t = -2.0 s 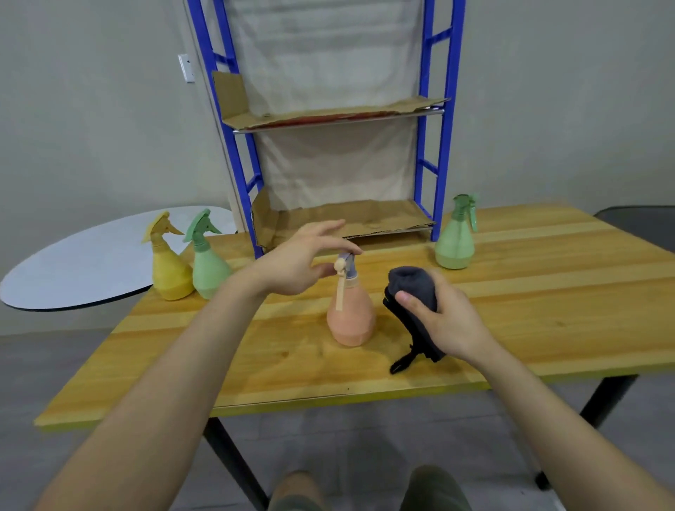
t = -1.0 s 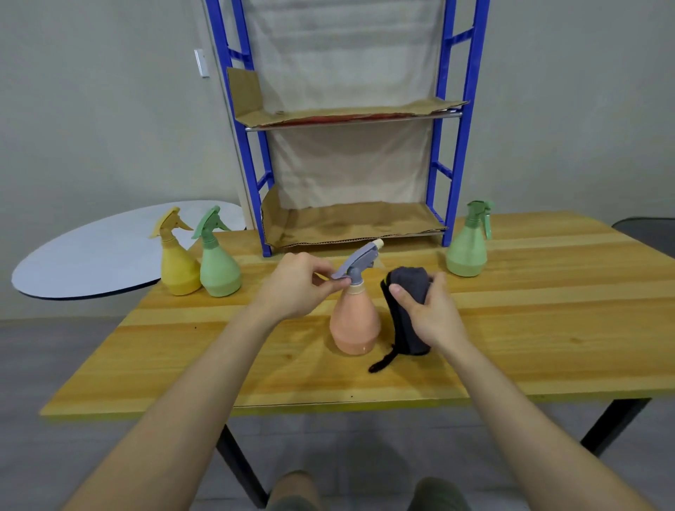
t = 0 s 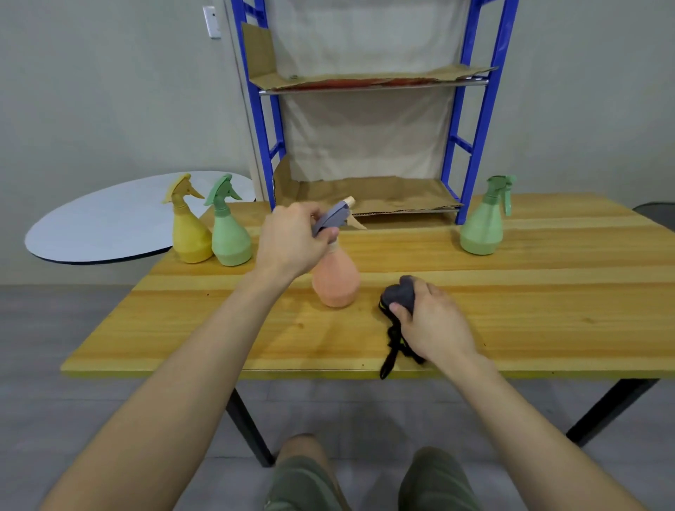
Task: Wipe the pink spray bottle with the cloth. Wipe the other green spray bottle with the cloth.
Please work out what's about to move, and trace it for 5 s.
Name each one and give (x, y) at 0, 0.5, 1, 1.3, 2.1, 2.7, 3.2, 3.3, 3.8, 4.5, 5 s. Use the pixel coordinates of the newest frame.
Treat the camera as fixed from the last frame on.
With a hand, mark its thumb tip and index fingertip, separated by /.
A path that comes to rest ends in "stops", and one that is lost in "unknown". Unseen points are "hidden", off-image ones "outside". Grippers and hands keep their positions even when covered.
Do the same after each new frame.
pink spray bottle: (335, 271) (314, 248) (440, 238) (442, 234) (441, 228) stops
light green spray bottle: (230, 234) (230, 234) (230, 234) (230, 234) (227, 234) (325, 266) (305, 271) (293, 250) (298, 269) (310, 280) (304, 260)
dark gray cloth: (400, 309) (318, 331) (503, 319) (490, 307) (307, 283) (387, 305) (333, 292) (308, 275) (325, 280) (372, 294) (323, 262)
left hand: (338, 228)/(327, 224) (313, 204)/(299, 198) (449, 194)/(435, 192) (465, 193)/(436, 192) (228, 188)/(209, 197) (331, 220)/(331, 220) (288, 231)/(291, 228) (285, 233)/(290, 230) (282, 229)/(285, 231) (293, 243)/(320, 226) (305, 253)/(306, 247)
right hand: (394, 307)/(410, 284) (298, 334)/(304, 311) (488, 314)/(509, 292) (469, 303)/(486, 288) (289, 284)/(298, 268) (382, 307)/(383, 284) (334, 286)/(336, 262) (309, 277)/(311, 248) (326, 283)/(325, 255) (375, 291)/(372, 265) (316, 269)/(314, 241)

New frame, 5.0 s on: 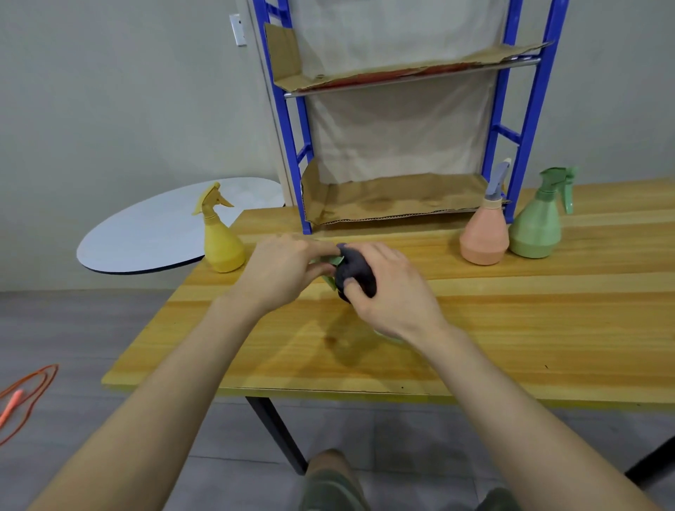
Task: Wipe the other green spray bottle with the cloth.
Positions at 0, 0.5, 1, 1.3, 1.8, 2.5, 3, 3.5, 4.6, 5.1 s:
light green spray bottle: (335, 270) (344, 271) (385, 298) (358, 279) (383, 279) (381, 282) (366, 285) (351, 286) (372, 282) (348, 262)
dark gray cloth: (355, 273) (376, 282) (425, 297) (389, 286) (408, 292) (436, 306) (397, 278) (386, 303) (442, 304) (399, 281)
left hand: (336, 263)/(337, 256) (353, 270)/(353, 266) (349, 268)/(352, 269) (364, 258)/(362, 269) (361, 235)/(357, 256) (364, 240)/(360, 227) (366, 236)/(364, 232) (351, 235)/(347, 229) (362, 293)/(394, 264) (368, 297)/(345, 231)
right hand: (348, 281)/(345, 249) (366, 293)/(367, 260) (416, 297)/(416, 270) (376, 300)/(380, 258) (398, 309)/(406, 269) (424, 312)/(443, 276) (394, 269)/(402, 257) (389, 314)/(385, 288) (435, 318)/(435, 289) (397, 295)/(399, 253)

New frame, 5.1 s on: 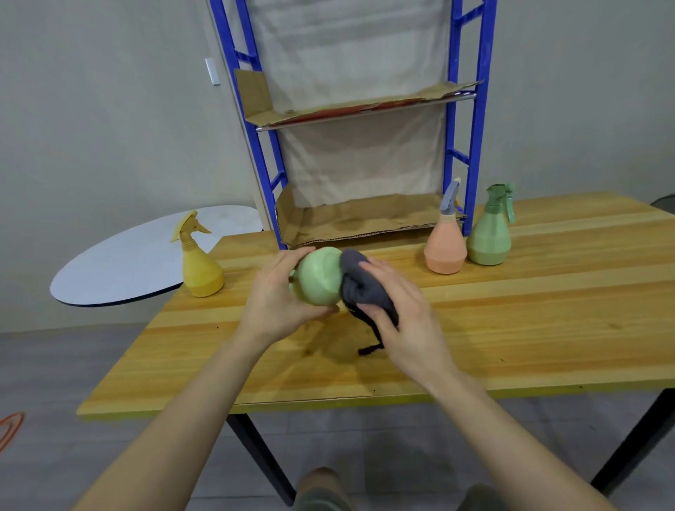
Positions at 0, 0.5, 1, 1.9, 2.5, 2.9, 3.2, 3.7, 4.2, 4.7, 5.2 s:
light green spray bottle: (317, 276) (320, 294) (317, 278) (329, 276) (343, 290) (350, 293) (341, 293) (337, 294) (343, 293) (341, 295) (346, 305)
dark gray cloth: (364, 290) (351, 275) (366, 286) (381, 265) (419, 315) (428, 293) (406, 261) (385, 269) (359, 236) (400, 258) (401, 271)
left hand: (338, 308)/(315, 249) (353, 317)/(328, 258) (341, 310)/(318, 250) (347, 309)/(321, 243) (341, 305)/(370, 285) (350, 259)/(336, 236) (331, 242)/(336, 240) (320, 242)/(332, 238) (327, 243)/(340, 235) (334, 245)/(334, 225) (331, 246)/(349, 227)
right hand: (363, 303)/(362, 264) (342, 282)/(344, 246) (351, 291)/(350, 264) (369, 267)/(373, 237) (411, 322)/(418, 293) (423, 282)/(427, 275) (405, 244)/(406, 233) (366, 274)/(382, 247) (341, 247)/(353, 215) (391, 255)/(415, 239) (386, 282)/(406, 241)

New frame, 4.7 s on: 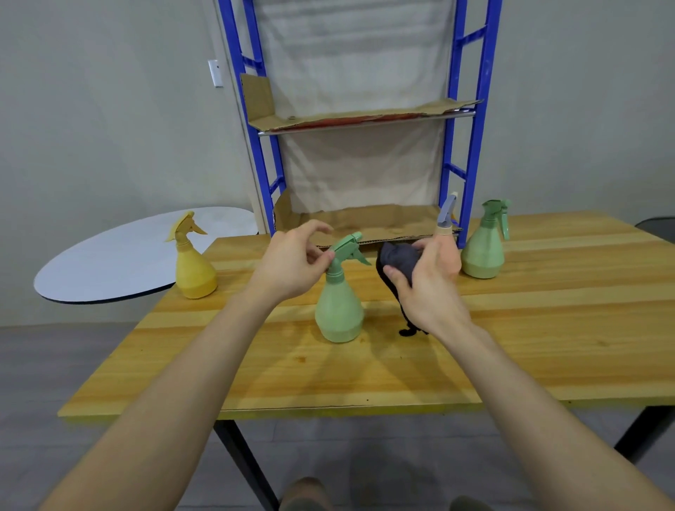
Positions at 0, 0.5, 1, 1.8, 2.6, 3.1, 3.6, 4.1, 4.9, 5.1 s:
light green spray bottle: (339, 302) (343, 313) (353, 313) (351, 313) (357, 315) (346, 306) (334, 289) (314, 288) (290, 284) (286, 287)
dark gray cloth: (399, 268) (400, 281) (363, 255) (353, 261) (370, 267) (376, 320) (361, 320) (352, 325) (335, 291) (311, 304)
left hand: (333, 252)/(334, 233) (331, 253)/(350, 235) (325, 269)/(322, 254) (322, 274)/(310, 254) (332, 272)/(321, 257) (327, 269)/(315, 255) (324, 262)/(312, 249) (316, 251)/(301, 222) (290, 244)/(282, 231) (288, 247)/(282, 234)
right hand: (389, 265)/(413, 250) (385, 291)/(405, 251) (365, 266)/(360, 224) (331, 277)/(344, 254) (353, 262)/(355, 246) (373, 312)/(383, 306) (348, 314)/(365, 298) (354, 329)/(357, 302) (335, 282)/(343, 264) (311, 307)/(312, 283)

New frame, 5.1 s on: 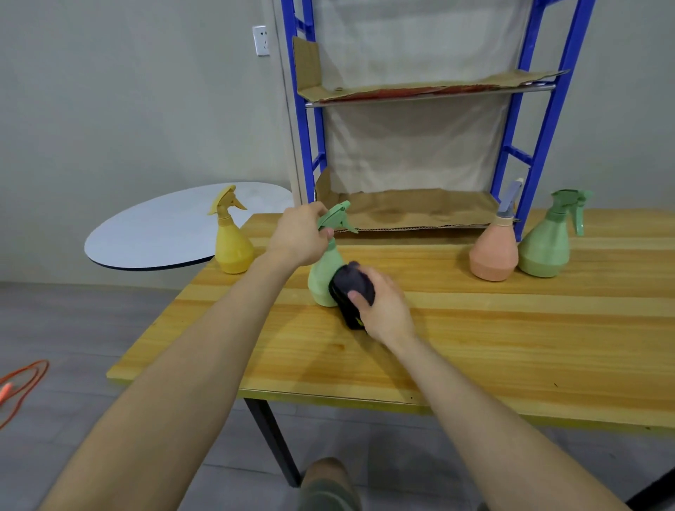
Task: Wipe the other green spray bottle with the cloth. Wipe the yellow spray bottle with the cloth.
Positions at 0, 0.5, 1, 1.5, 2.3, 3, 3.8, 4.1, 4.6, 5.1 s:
light green spray bottle: (326, 271) (334, 266) (438, 249) (440, 242) stops
yellow spray bottle: (232, 242) (232, 242) (232, 242) (232, 242) (239, 249) (302, 263) (389, 294) (351, 306) (314, 307) (351, 311)
dark gray cloth: (351, 291) (383, 315) (461, 314) (423, 312) (297, 298) (337, 329) (486, 301) (399, 292) (342, 306) (381, 291)
left hand: (331, 229)/(325, 215) (334, 220)/(324, 210) (440, 204)/(430, 202) (391, 239)/(376, 228) (235, 202)/(226, 203) (297, 211)/(289, 205) (392, 247)/(389, 242) (308, 306)/(304, 285) (312, 308)/(301, 283) (320, 304)/(313, 285)
right hand: (351, 294)/(354, 269) (391, 309)/(379, 288) (466, 320)/(466, 294) (428, 314)/(426, 288) (298, 299)/(301, 280) (341, 331)/(339, 306) (479, 290)/(492, 270) (389, 288)/(394, 265) (331, 314)/(334, 291) (374, 278)/(377, 266)

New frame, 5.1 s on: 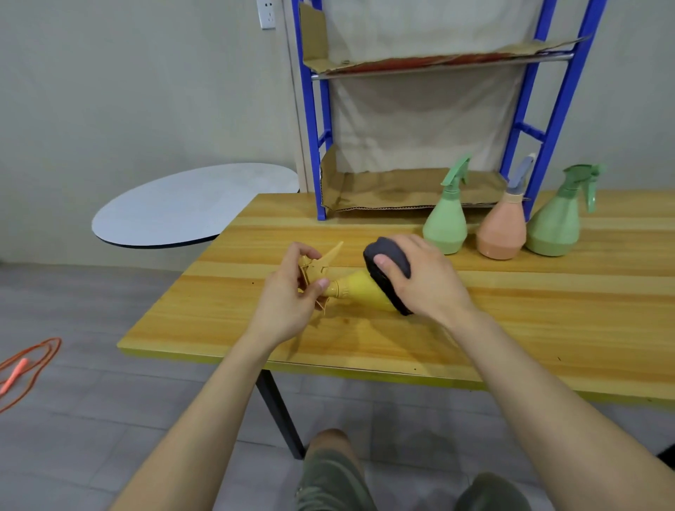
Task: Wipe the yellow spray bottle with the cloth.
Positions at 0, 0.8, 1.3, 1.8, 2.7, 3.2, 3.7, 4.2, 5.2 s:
yellow spray bottle: (355, 288) (367, 283) (363, 266) (376, 274) (371, 279) (384, 274) (363, 251) (333, 250) (366, 274)
dark gray cloth: (386, 267) (423, 284) (401, 272) (408, 272) (400, 269) (433, 278) (396, 258) (361, 263) (424, 288)
left hand: (324, 279)/(318, 259) (321, 273)/(315, 259) (347, 269)/(354, 249) (340, 241)/(335, 244) (338, 259)/(338, 278) (339, 244)/(344, 241) (350, 260)/(347, 247) (330, 242)/(321, 231) (317, 245)/(304, 247)
right hand: (379, 253)/(382, 242) (415, 278)/(414, 257) (390, 265)/(389, 244) (401, 267)/(398, 246) (387, 274)/(392, 245) (417, 279)/(425, 250) (385, 268)/(386, 233) (347, 273)/(346, 243) (421, 310)/(412, 266)

